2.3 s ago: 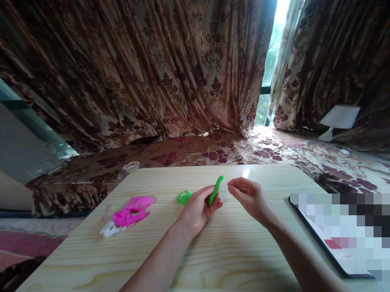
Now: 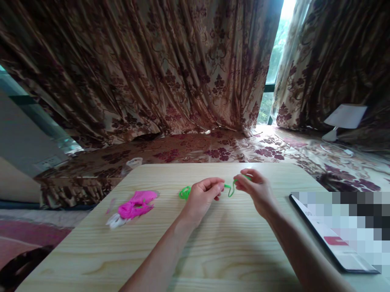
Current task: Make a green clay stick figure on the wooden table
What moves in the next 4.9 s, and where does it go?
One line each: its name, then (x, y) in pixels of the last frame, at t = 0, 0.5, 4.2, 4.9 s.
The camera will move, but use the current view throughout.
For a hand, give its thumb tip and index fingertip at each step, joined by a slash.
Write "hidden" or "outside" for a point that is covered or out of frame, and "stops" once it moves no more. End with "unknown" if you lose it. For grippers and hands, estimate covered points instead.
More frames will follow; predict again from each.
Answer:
green clay piece: (224, 187) (209, 186) (210, 192) (237, 197)
thin green clay strand: (233, 189) (229, 204) (243, 198) (243, 198)
right hand: (241, 175)/(241, 171) (225, 189)/(221, 186) (210, 204)/(212, 175) (241, 179)/(237, 174)

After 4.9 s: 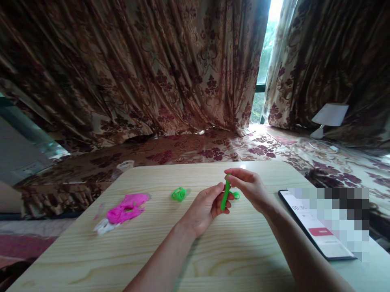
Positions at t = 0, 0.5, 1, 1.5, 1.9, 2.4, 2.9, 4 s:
green clay piece: (225, 195) (223, 195) (218, 196) (212, 198) (213, 194) (218, 195) (209, 182) (209, 180)
left hand: (225, 190)/(231, 191) (225, 190)/(231, 193) (221, 187)/(229, 188) (217, 183)/(223, 187) (212, 182)/(222, 186) (221, 189)/(226, 188) (212, 182)/(212, 180) (212, 181)/(212, 178)
right hand: (229, 178)/(226, 174) (229, 176)/(224, 172) (229, 175)/(220, 176) (228, 174)/(214, 178) (226, 180)/(219, 175) (225, 180)/(221, 178) (219, 185)/(220, 182) (219, 184)/(213, 186)

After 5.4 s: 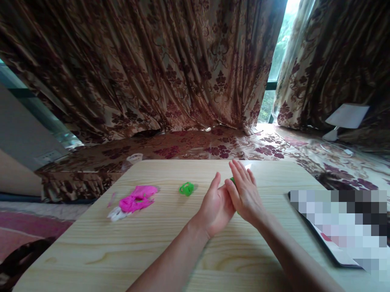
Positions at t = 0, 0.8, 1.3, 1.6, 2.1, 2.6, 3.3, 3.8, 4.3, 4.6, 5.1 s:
green clay piece: (232, 180) hidden hidden (238, 199) (229, 196) (226, 190) (224, 191) (224, 190) (223, 188) (220, 185) (214, 186)
left hand: (224, 176)/(239, 178) (212, 172)/(238, 172) unknown
right hand: (229, 182)/(229, 164) (212, 197)/(216, 169) (213, 195)/(214, 170) (242, 171)/(236, 160) (239, 180)/(232, 175) (239, 179)/(234, 173) (235, 185)/(229, 182) (234, 187)/(229, 188) (235, 180)/(231, 177) (228, 188)/(224, 185) (225, 191)/(220, 189)

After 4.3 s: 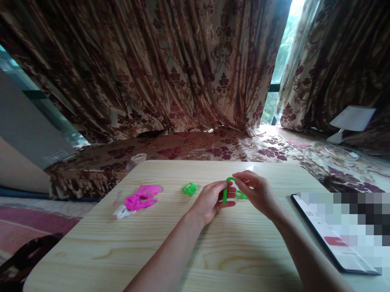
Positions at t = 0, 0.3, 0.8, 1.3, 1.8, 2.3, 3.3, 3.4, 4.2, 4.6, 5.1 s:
green clay piece: (226, 189) (223, 186) (217, 186) (219, 182) (221, 176) (223, 181) (217, 186) (216, 186) (222, 188) (227, 184) (224, 188)
left hand: (228, 183)/(233, 184) (221, 178)/(225, 176) (218, 177)/(218, 172) (220, 176)/(220, 173) (226, 177)/(228, 174) (224, 177)/(227, 177) (220, 178)/(223, 176) (219, 177)/(223, 177) (214, 172)/(228, 178) (224, 180)/(230, 180) (225, 183)/(227, 181)
right hand: (237, 181)/(234, 178) (231, 188)/(227, 186) (228, 191)/(223, 189) (224, 191)/(221, 182) (230, 184)/(226, 179) (229, 187)/(224, 184) (246, 174)/(242, 166) (250, 172)/(245, 164) (228, 192)/(220, 184) (233, 185)/(227, 177) (245, 173)/(240, 168)

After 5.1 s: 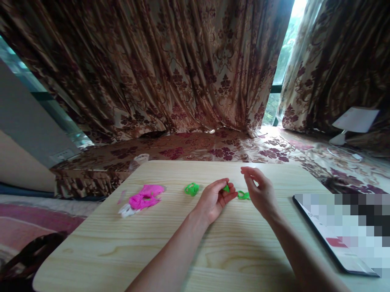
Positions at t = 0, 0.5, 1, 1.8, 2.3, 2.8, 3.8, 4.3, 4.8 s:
green clay piece: (226, 188) (226, 192) (226, 196) (232, 190) (232, 185) (237, 184) (232, 181) (233, 183) (230, 187)
right hand: (248, 174)/(242, 169) (218, 192)/(214, 171) (235, 182)/(231, 172) (236, 188)/(229, 185) (239, 184)/(232, 181) (236, 186)/(232, 185) (242, 179)/(236, 183) (238, 185)/(234, 176) (235, 188)/(230, 183)

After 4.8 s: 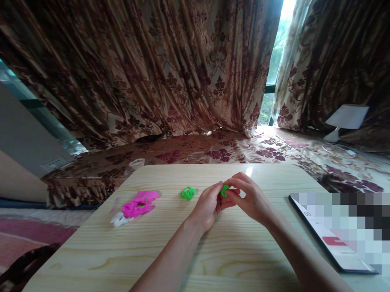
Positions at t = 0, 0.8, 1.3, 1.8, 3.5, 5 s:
green clay piece: (224, 191) (217, 195) hidden hidden hidden hidden
left hand: (224, 183)/(232, 185) (222, 183)/(226, 184) (205, 182)/(211, 169) unknown
right hand: (230, 191)/(224, 186) (231, 184)/(226, 172) (197, 206)/(191, 183) (202, 188)/(200, 168) (206, 186)/(205, 166) (192, 212)/(190, 185)

